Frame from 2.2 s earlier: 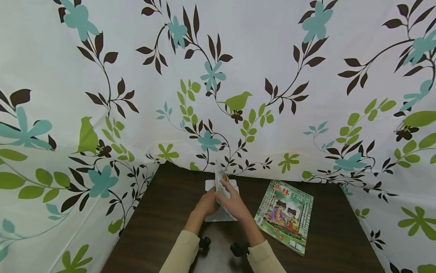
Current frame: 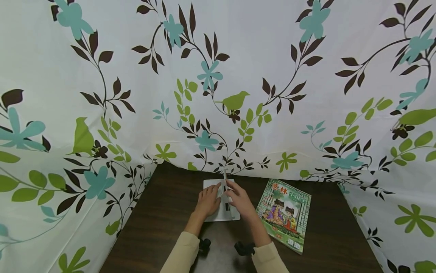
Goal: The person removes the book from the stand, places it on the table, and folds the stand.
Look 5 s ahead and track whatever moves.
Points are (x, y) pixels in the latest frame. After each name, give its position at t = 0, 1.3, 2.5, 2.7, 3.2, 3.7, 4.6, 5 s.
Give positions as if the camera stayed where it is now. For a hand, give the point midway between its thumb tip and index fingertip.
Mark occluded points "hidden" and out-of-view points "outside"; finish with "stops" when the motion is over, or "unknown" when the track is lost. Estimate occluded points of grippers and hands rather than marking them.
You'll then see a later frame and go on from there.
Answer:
left hand: (218, 193) (221, 195) (221, 199) (221, 198) (219, 196) (219, 179) (218, 181) (211, 184)

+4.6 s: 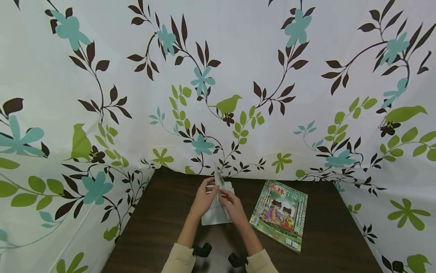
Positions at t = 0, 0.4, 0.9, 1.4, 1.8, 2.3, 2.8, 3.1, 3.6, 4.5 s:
left hand: (215, 183) (208, 187) (199, 190) (192, 195) (187, 199) (186, 204) (186, 207) (186, 208) (186, 207) (193, 224)
right hand: (217, 195) (211, 200) (206, 206) (202, 212) (200, 216) (199, 219) (198, 221) (198, 222) (198, 222) (222, 189)

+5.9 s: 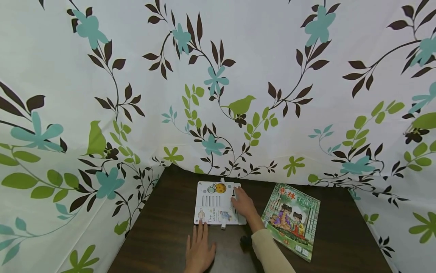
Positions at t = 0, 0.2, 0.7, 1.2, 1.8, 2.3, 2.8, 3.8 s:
left hand: (208, 237) (207, 235) (202, 229) (199, 224) (198, 219) (198, 212) (199, 203) (204, 194)
right hand: (232, 195) (232, 196) (235, 197) (236, 200) (238, 205) (239, 210) (240, 216) (236, 224)

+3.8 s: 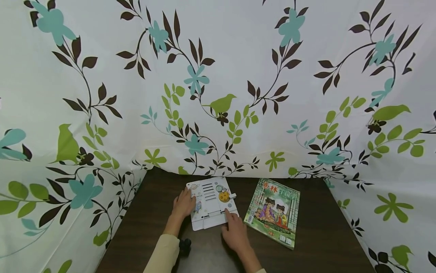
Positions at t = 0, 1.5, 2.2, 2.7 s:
left hand: (189, 195) (197, 197) (200, 224) (199, 228)

